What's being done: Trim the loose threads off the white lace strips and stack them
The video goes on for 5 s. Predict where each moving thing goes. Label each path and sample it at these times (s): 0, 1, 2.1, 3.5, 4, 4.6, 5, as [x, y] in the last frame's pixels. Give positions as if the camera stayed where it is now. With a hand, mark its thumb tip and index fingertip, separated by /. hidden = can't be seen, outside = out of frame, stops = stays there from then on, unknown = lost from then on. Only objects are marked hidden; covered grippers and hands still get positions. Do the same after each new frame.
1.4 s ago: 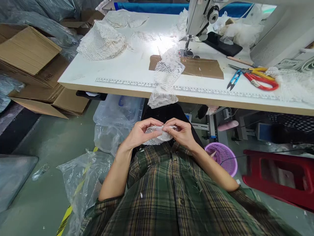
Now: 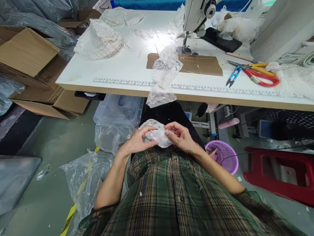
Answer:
blue thread snips: [234, 76] [234, 76] [234, 76] [166, 128] [170, 128] [184, 105] [183, 99]
chain of white lace strips: [165, 72] [165, 72] [165, 72] [165, 72] [165, 72] [161, 76] [160, 63]
white lace piece: [159, 136] [151, 132] [151, 132] hidden hidden hidden hidden
white lace piece: hidden hidden hidden [151, 132] [155, 132] [162, 133] [160, 137]
left hand: [158, 143]/[156, 130] [143, 126]/[143, 130] [133, 112]/[136, 111] [161, 144]/[157, 154] [154, 126]/[154, 123] [168, 128]/[166, 128] [164, 127]/[161, 128]
right hand: [165, 132]/[165, 129] [166, 127]/[164, 126] [146, 128]/[142, 126] [157, 133]/[163, 132] [165, 130]/[168, 131] [175, 104]/[172, 100] [175, 103]/[166, 106]

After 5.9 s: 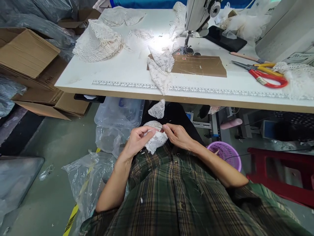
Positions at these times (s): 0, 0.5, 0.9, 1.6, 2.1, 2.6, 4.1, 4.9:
blue thread snips: [161, 129] [167, 123] [175, 106] [173, 137] [172, 127] [161, 121] [239, 76] [239, 76]
white lace piece: [155, 141] [155, 139] [155, 136] [147, 138] [151, 133] [151, 134] [153, 136] [152, 137]
white lace piece: [157, 109] [157, 109] [163, 109] [159, 145] [157, 134] [158, 134] [176, 132] [164, 142]
left hand: [157, 132]/[158, 134] [158, 133]/[158, 135] [156, 130]/[156, 134] [162, 139]/[156, 138] [161, 129]/[159, 128] [159, 126]/[159, 128] [154, 129]/[155, 129] [163, 139]/[159, 138]
right hand: [161, 127]/[162, 136] [166, 123]/[165, 124] [164, 109]/[166, 112] [160, 146]/[170, 145] [161, 130]/[164, 128] [162, 120]/[161, 128] [178, 122]/[177, 126] [164, 144]/[164, 143]

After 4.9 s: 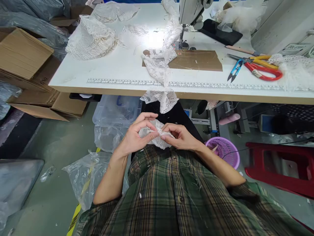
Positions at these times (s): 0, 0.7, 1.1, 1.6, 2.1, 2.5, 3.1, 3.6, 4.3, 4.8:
blue thread snips: [235, 69] [235, 69] [235, 69] [235, 69] [235, 69] [235, 69] [235, 69] [236, 62] [225, 74] [160, 121]
chain of white lace strips: [159, 67] [159, 67] [159, 67] [159, 67] [159, 67] [159, 67] [159, 67] [155, 66] [141, 58] [144, 63]
white lace piece: [161, 138] [160, 138] [159, 136] [159, 135] [159, 134] [158, 134] [155, 131] hidden hidden hidden
white lace piece: hidden hidden hidden hidden hidden hidden [165, 102] [155, 111] [142, 127] [147, 127]
left hand: [160, 135]/[156, 134] [160, 135]/[159, 136] [159, 134]/[152, 132] [159, 131]/[152, 118] [158, 128]/[151, 117] [157, 128]/[151, 117] [151, 122]/[149, 116] [154, 117]/[152, 122] [142, 143]/[147, 144] [156, 139]/[159, 138]
right hand: [162, 140]/[162, 139] [164, 139]/[159, 142] [164, 133]/[165, 133] [165, 130]/[166, 125] [165, 128]/[166, 125] [164, 127]/[165, 127] [168, 122]/[168, 121] [225, 79]/[214, 72] [211, 86]/[209, 86] [154, 128]/[160, 131]

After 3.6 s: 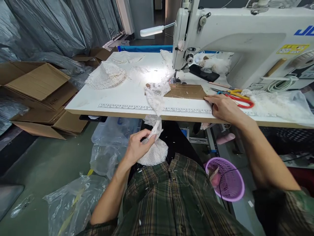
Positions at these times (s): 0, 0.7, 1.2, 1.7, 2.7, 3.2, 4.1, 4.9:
blue thread snips: [217, 94] [208, 104] [160, 141] [167, 169] [152, 145] [153, 146] [168, 128] [168, 133]
chain of white lace strips: [156, 97] [146, 94] [148, 95] [156, 100] stops
white lace piece: [155, 131] [144, 146] [148, 147] [153, 176] [145, 160] [145, 158] [143, 130] [146, 130]
white lace piece: hidden [143, 127] [143, 127] [143, 127] [143, 127] [143, 127] [157, 128] [155, 136]
left hand: [154, 137]/[152, 141] [142, 162]/[147, 163] [155, 158]/[159, 157] [150, 167]/[148, 165] [150, 150]/[150, 150] [151, 149]/[150, 150] [154, 131]/[151, 125] [157, 128]/[157, 129]
right hand: [211, 105]/[202, 100] [200, 113]/[198, 112] [154, 147]/[159, 150] [156, 173]/[152, 175] [153, 143]/[154, 153] [153, 146]/[155, 154] [165, 127]/[161, 126] [160, 134]/[159, 135]

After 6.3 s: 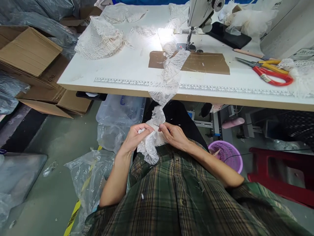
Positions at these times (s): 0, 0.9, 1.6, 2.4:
blue thread snips: [160, 128] [176, 124] [177, 124] [174, 128]
white lace piece: [142, 143] [143, 136] [153, 143] [160, 139]
white lace piece: [152, 149] [166, 135] [164, 141] [165, 142]
left hand: [154, 131]/[153, 133] [151, 130]/[147, 120] [167, 137]/[164, 137] [165, 133]/[158, 130]
right hand: [158, 127]/[159, 134] [167, 128]/[167, 132] [166, 129]/[165, 131] [165, 134]/[167, 132]

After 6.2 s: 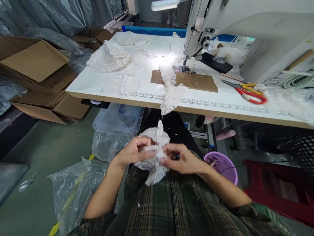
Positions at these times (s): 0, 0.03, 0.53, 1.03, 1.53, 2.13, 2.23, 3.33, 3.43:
blue thread snips: [175, 156] [174, 152] [169, 140] [160, 141] [158, 141] [170, 121] [169, 120] [159, 130] [157, 129]
white lace piece: [156, 167] [156, 162] [153, 149] [153, 149] [153, 148] [151, 129] [153, 132] [144, 148] [143, 148]
white lace piece: [160, 131] [160, 131] [160, 131] [160, 131] [160, 131] [160, 117] [160, 118] [160, 144] [160, 144]
left hand: [156, 155]/[146, 154] [156, 152]/[145, 153] [158, 142]/[153, 136] [157, 144]/[157, 143] [157, 142]/[156, 144] [160, 125]/[157, 128] [162, 130]/[159, 136] [156, 137]/[156, 139] [157, 138]/[156, 139]
right hand: [159, 162]/[162, 159] [160, 160]/[162, 155] [163, 143]/[163, 143] [161, 138]/[166, 150] [159, 140]/[162, 149] [160, 124]/[164, 124] [159, 124]/[163, 123] [161, 128]/[158, 141] [159, 127]/[156, 137]

